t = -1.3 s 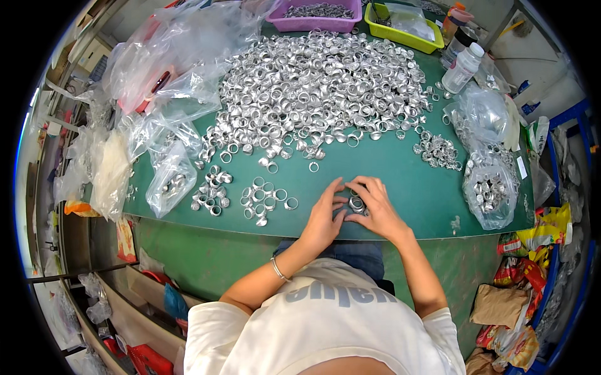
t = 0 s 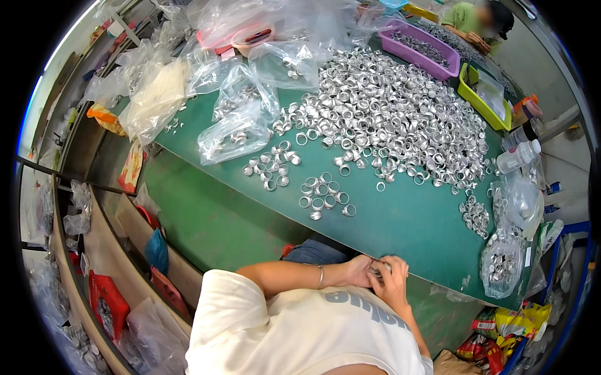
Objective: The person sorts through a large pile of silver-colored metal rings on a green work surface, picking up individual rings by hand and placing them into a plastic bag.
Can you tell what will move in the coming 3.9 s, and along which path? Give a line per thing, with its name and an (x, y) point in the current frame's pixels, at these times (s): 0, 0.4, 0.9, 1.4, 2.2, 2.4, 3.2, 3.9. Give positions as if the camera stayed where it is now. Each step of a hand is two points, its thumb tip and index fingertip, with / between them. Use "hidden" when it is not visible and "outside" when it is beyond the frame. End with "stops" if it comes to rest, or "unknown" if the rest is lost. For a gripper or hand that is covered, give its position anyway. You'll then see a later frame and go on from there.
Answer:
small bunch of silver rings: (377, 273) (369, 274) (368, 245) (368, 237) hidden hidden hidden hidden
bunch of silver rings: (324, 195) (324, 195) (324, 195) (324, 195) (324, 195) (324, 195) (327, 201) (326, 207)
left hand: (385, 253)/(392, 261) (379, 259)/(389, 271) (373, 226)/(392, 225) (369, 222)/(388, 214) (288, 79)/(290, 75) (304, 185)/(298, 163) (308, 243)/(307, 224) (319, 214)/(347, 245)
right hand: (371, 274)/(376, 264) (392, 269)/(393, 264) (386, 250)/(393, 235) (391, 238)/(394, 233) (388, 242)/(389, 235) (369, 239)/(375, 222) (320, 222)/(319, 180) (319, 223)/(318, 194)

